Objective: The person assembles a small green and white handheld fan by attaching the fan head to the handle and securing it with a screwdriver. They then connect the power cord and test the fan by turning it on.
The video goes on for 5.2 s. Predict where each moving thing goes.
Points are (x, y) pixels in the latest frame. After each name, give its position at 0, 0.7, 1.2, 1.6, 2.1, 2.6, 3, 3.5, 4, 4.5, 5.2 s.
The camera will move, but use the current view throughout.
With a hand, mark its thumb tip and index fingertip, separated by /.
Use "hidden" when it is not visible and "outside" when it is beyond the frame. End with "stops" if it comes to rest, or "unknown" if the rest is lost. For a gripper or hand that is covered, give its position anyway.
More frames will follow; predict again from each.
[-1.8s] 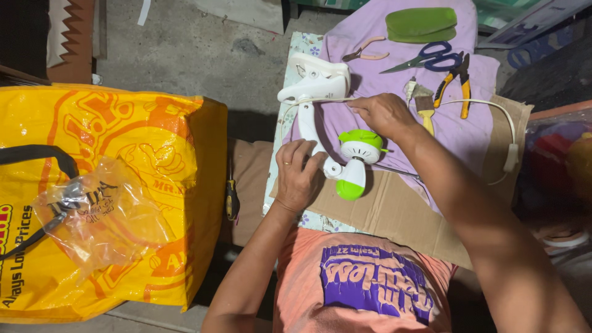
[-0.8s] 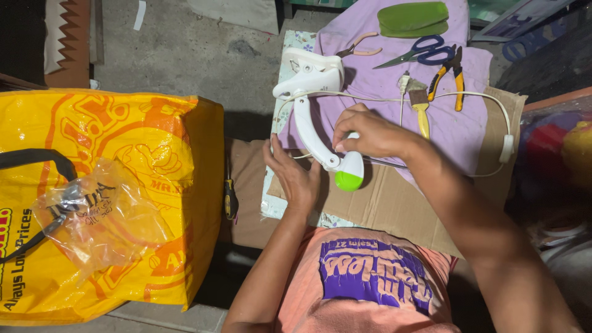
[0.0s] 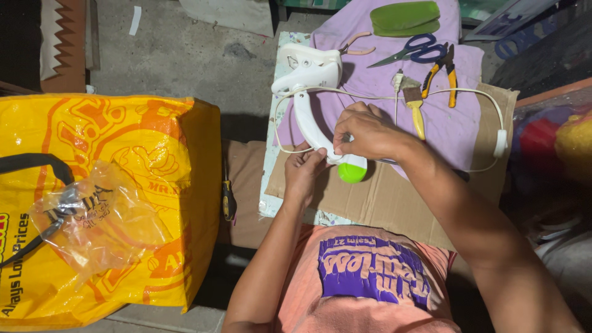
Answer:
white and green clip fan: (308, 117) (311, 116) (313, 114) (311, 117) (317, 105) (324, 95) (323, 96) (326, 95) (324, 91) (329, 83) (369, 77)
long screwdriver with orange and black handle: (396, 163) (396, 163) (396, 163) (396, 163) (420, 174) (422, 171) (430, 172) (430, 171) (413, 154) (419, 153) (401, 171)
left hand: (322, 149)/(322, 139) (327, 148)/(325, 138) (325, 147)/(322, 137) (338, 152)/(325, 140) (334, 143)/(325, 127) (327, 129)/(327, 120) (326, 130)/(325, 120) (328, 135)/(325, 115) (328, 134)/(323, 111) (334, 132)/(323, 99) (328, 115)/(329, 90)
right hand: (341, 155)/(341, 149) (344, 155)/(345, 144) (343, 149)/(345, 146) (377, 117)/(377, 110) (406, 172)/(420, 157) (415, 174)/(420, 161) (424, 176)/(424, 167) (423, 174)/(420, 160) (408, 160)/(396, 145) (420, 158)/(398, 141) (390, 163)/(385, 156)

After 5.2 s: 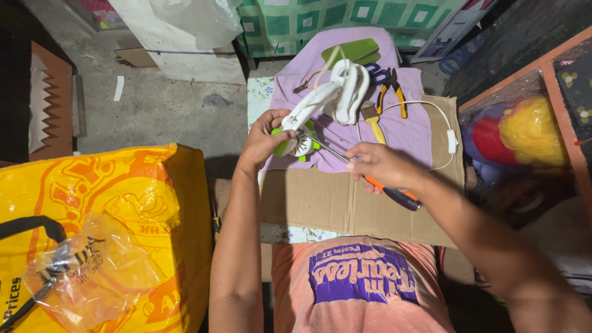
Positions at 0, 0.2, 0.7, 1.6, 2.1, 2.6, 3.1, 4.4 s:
long screwdriver with orange and black handle: (355, 166) (349, 170) (348, 169) (354, 155) (342, 156) (338, 159) (335, 150) (357, 152)
left hand: (292, 135)/(289, 114) (287, 121)/(293, 116) (290, 115)/(289, 119) (297, 122)/(297, 116) (289, 115)/(297, 115) (286, 113)/(297, 115) stops
right hand: (350, 166)/(347, 161) (345, 169)/(347, 173) (335, 166)/(344, 164) (334, 146)/(340, 143) (325, 146)/(333, 140) (319, 142)/(324, 141) (317, 134)/(324, 136) (340, 139)/(339, 142)

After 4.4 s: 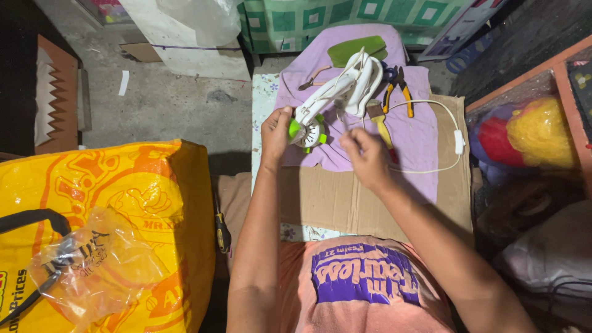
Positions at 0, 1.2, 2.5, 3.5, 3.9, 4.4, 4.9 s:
long screwdriver with orange and black handle: (361, 153) (344, 163) (353, 163) (376, 173) (374, 166) stops
left hand: (288, 109)/(298, 113) (273, 93)/(284, 98) (294, 124)/(294, 113) (296, 138)/(294, 132) (322, 159)/(320, 155) (320, 155)/(310, 135) (304, 128)/(293, 108)
right hand: (343, 138)/(342, 141) (345, 172)/(335, 143) (360, 183)/(345, 155) (384, 179)/(374, 169) (340, 156)/(333, 154) (327, 145)/(323, 148) (353, 93)/(346, 94)

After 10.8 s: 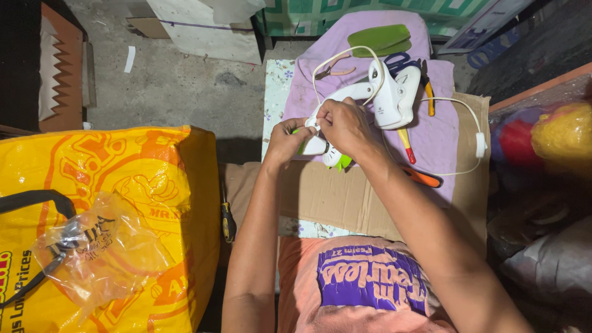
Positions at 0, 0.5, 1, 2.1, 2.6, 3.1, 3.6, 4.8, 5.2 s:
white and green clip fan: (351, 93) (351, 94) (348, 90) (352, 92) (353, 91) (353, 91) (353, 92) (360, 96) (363, 98)
long screwdriver with orange and black handle: (394, 167) (394, 167) (394, 168) (420, 170) (400, 169) (387, 167) (385, 167) (381, 177) (381, 182)
left hand: (313, 131)/(313, 125) (312, 130)/(312, 123) (304, 116)/(306, 109) (311, 120)/(310, 114) (313, 119)/(310, 113) (314, 120)/(311, 113) (314, 121)/(311, 113) (320, 125)/(317, 115) (322, 125)/(318, 115)
right hand: (320, 122)/(321, 119) (317, 124)/(323, 120) (386, 170)/(393, 158) (416, 173)/(420, 161) (396, 178)/(394, 154) (385, 172)/(382, 153) (386, 172)/(382, 153) (381, 182)/(370, 168) (375, 186)/(372, 176)

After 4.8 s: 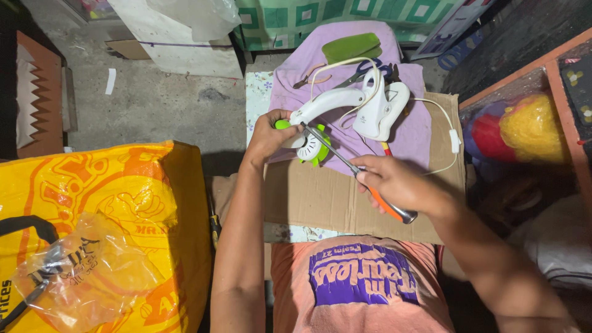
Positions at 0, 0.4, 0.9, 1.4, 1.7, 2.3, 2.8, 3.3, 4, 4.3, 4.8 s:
white and green clip fan: (336, 99) (339, 101) (339, 100) (339, 99) (337, 98) (358, 110) (364, 128) (341, 153) (333, 155) (331, 155) (311, 134)
long screwdriver with orange and black handle: (358, 172) (359, 177) (356, 176) (359, 175) (359, 174) (399, 149) (387, 103) (353, 131) (345, 139) (338, 140) (365, 139)
left hand: (300, 130)/(296, 120) (302, 129)/(298, 120) (303, 129)/(299, 118) (302, 129)/(297, 120) (301, 128)/(296, 120) (324, 127)/(317, 107) (331, 133)/(338, 108) (306, 133)/(309, 116) (310, 137)/(300, 122) (316, 135)/(301, 123) (296, 102)/(287, 83)
right hand: (360, 178)/(351, 166) (356, 183)/(353, 174) (357, 179)/(351, 173) (365, 171)/(354, 172) (366, 171)/(355, 172) (405, 158)/(396, 142) (366, 116)/(359, 109) (336, 142)/(329, 136) (321, 144)/(324, 136) (318, 144)/(322, 139) (366, 147)/(360, 127)

